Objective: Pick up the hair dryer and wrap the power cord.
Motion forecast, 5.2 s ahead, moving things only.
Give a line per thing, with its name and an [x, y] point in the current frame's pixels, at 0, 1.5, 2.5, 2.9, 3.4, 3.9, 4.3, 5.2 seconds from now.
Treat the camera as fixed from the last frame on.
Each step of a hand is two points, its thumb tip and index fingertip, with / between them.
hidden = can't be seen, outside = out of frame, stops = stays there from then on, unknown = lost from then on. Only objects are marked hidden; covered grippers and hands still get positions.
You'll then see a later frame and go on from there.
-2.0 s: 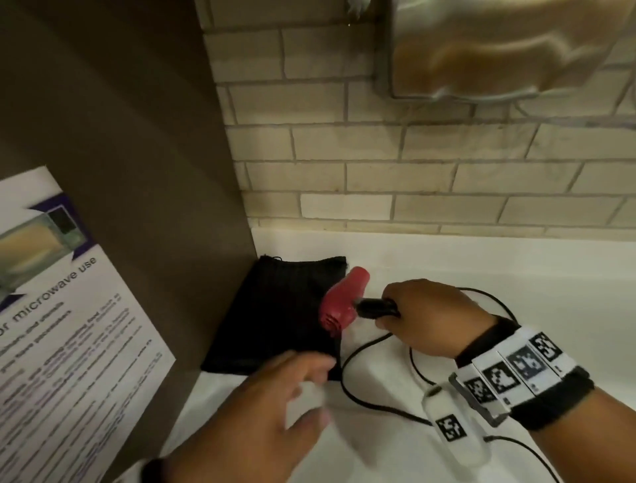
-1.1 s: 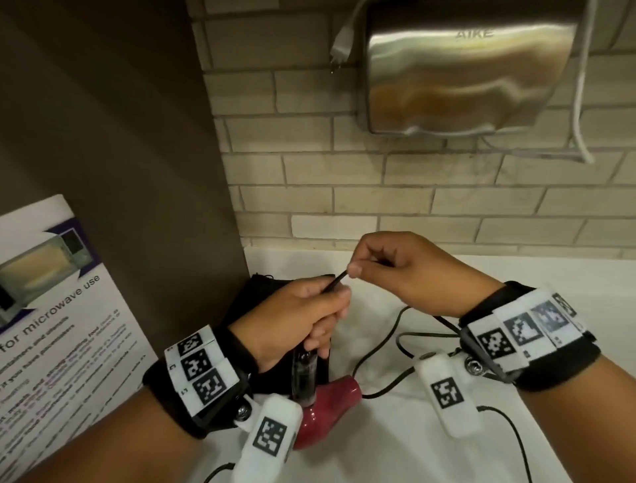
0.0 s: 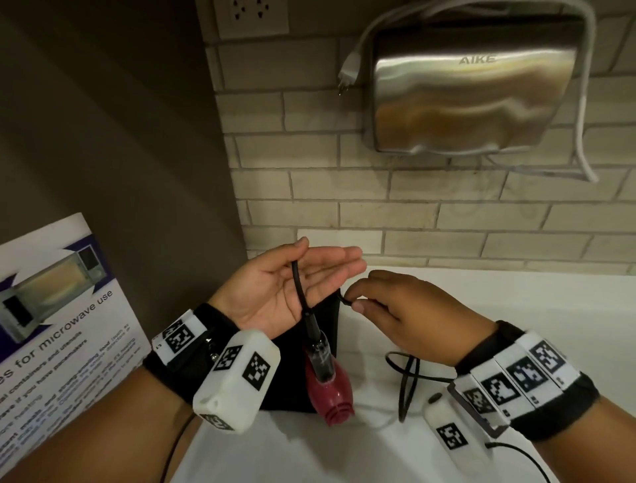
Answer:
red hair dryer with black cord: [328, 386] [330, 386] [299, 418] [295, 414] [297, 425] [300, 417] [304, 441] [314, 459]
left hand: [312, 244]/[348, 261] [323, 252]/[352, 244] [281, 231]/[288, 262] [331, 278]/[322, 325] [293, 235]/[302, 250] [332, 269]/[328, 328] [299, 249]/[299, 279] [328, 259]/[309, 301]
right hand: [353, 302]/[339, 296] [342, 334]/[355, 340] [327, 360]/[352, 375] [339, 280]/[341, 278] [341, 336]/[354, 350] [359, 263]/[365, 260] [357, 298]/[358, 314] [375, 248]/[381, 255]

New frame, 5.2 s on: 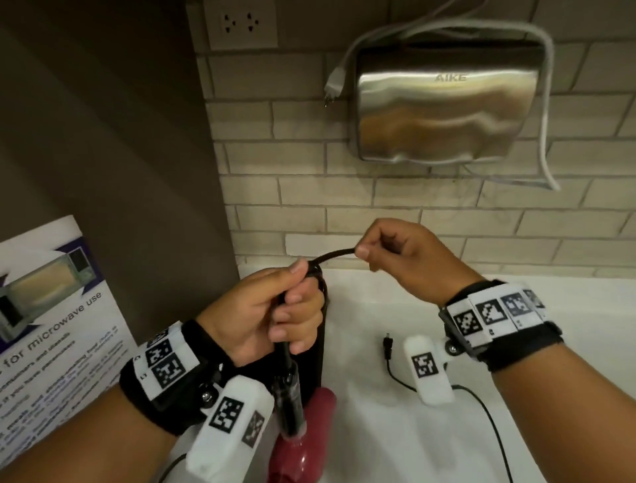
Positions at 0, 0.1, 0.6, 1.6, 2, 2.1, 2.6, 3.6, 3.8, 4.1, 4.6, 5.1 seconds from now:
red hair dryer with black cord: [299, 446] [308, 447] [301, 373] [289, 367] [299, 388] [307, 412] [303, 422] [306, 410] [313, 395] [306, 401] [312, 388] [277, 372]
left hand: [313, 259]/[296, 299] [295, 239]/[284, 278] [275, 228]/[299, 236] [273, 223]/[289, 247] [319, 247]/[328, 306] [332, 258]/[328, 308] [343, 289]/[333, 310] [324, 267]/[330, 289] [329, 263]/[338, 273] [329, 268]/[329, 285] [325, 275]/[324, 287] [310, 262]/[311, 278]
right hand: [358, 250]/[364, 257] [357, 266]/[358, 279] [318, 320]/[330, 313] [325, 343]/[337, 346] [322, 276]/[327, 261] [325, 264]/[330, 252] [337, 287]/[327, 266] [356, 255]/[350, 254] [366, 235]/[337, 230] [355, 258]/[336, 243] [328, 297]/[324, 269] [407, 264]/[391, 281]

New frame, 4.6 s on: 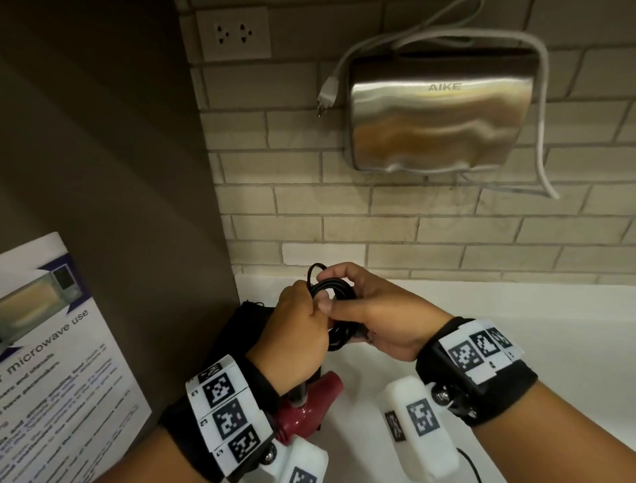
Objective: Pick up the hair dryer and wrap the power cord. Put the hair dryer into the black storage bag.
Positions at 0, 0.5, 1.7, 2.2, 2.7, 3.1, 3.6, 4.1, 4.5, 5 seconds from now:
red hair dryer with black cord: [306, 406] [269, 390] [323, 401] [316, 404] [346, 404] [367, 394] [387, 387] [401, 393] [385, 392] [385, 392]
black drawstring storage bag: [240, 334] [240, 334] [240, 334] [240, 334] [240, 334] [240, 334] [240, 334] [240, 334] [240, 334] [265, 359]
left hand: [320, 288]/[319, 300] [303, 275]/[304, 292] [323, 285]/[326, 299] [323, 283]/[336, 293] [360, 281]/[361, 298] [342, 306]/[346, 289] [286, 380]/[295, 367] [275, 388]/[278, 377] [263, 380]/[274, 373] [248, 386]/[260, 383]
right hand: [322, 311]/[318, 282] [403, 277]/[386, 295] [339, 297]/[361, 287] [321, 308]/[326, 308] [368, 315]/[364, 303] [377, 323]/[369, 278] [474, 314]/[472, 287] [509, 373]/[516, 361] [509, 341]/[503, 337] [300, 337]/[307, 347]

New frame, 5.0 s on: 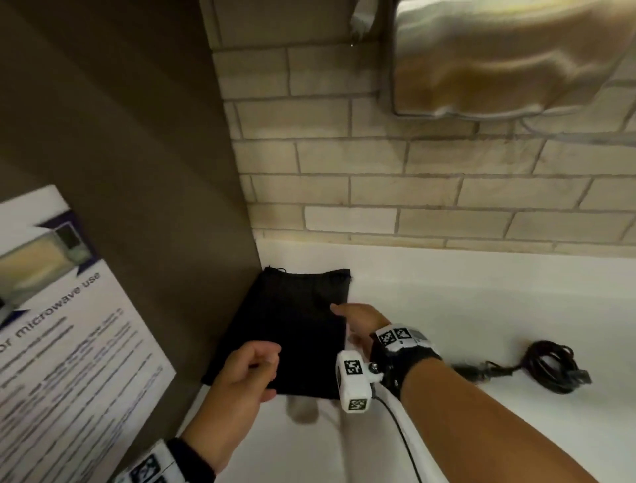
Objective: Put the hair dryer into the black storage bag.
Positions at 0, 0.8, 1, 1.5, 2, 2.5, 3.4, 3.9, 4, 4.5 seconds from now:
red hair dryer with black cord: [469, 372] [469, 372] [469, 372] [469, 372] [469, 372] [469, 372] [423, 365] [438, 370] [405, 356] [372, 334]
black drawstring storage bag: [288, 331] [302, 318] [316, 309] [341, 315] [346, 326] [357, 323] [334, 336] [342, 336] [343, 331] [316, 325]
left hand: [270, 355]/[283, 352] [311, 255]/[318, 260] [306, 259]/[316, 265] [295, 321]/[320, 249] [317, 288]/[313, 271] [297, 325]/[351, 272] [301, 327]/[329, 265] [321, 347]/[346, 281] [337, 357]/[362, 286] [332, 362]/[360, 287]
right hand: [324, 306]/[330, 315] [366, 287]/[356, 274] [385, 257]/[377, 254] [360, 292]/[343, 261] [362, 297]/[327, 254] [445, 304]/[441, 301] [506, 353]/[498, 357] [500, 274]/[492, 288] [482, 269]/[477, 284] [448, 270]/[443, 282]

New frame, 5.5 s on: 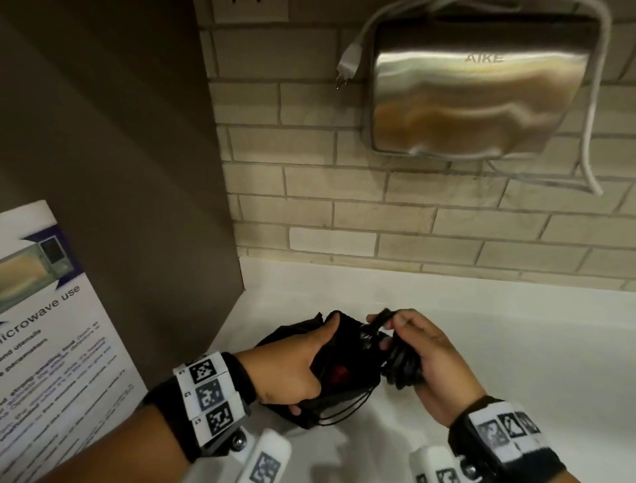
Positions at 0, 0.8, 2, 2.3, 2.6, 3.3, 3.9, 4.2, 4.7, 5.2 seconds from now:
black drawstring storage bag: [323, 367] [312, 368] [308, 354] [340, 369] [330, 382] [379, 395] [305, 344] [263, 349] [264, 354] [278, 337]
left hand: [316, 388]/[342, 309] [361, 437]/[389, 347] [373, 389]/[370, 303] [317, 342]/[328, 278] [349, 339]/[324, 345] [315, 335]/[290, 337] [234, 280]/[225, 277] [200, 259]/[208, 268] [242, 279]/[233, 288] unknown
right hand: [392, 322]/[384, 331] [398, 408]/[406, 421] [363, 345]/[368, 368] [358, 341]/[346, 357] [358, 346]/[346, 341] [404, 252]/[404, 280] [396, 300]/[406, 289] [341, 318]/[348, 315] [305, 293]/[319, 316] [282, 313]/[304, 296]

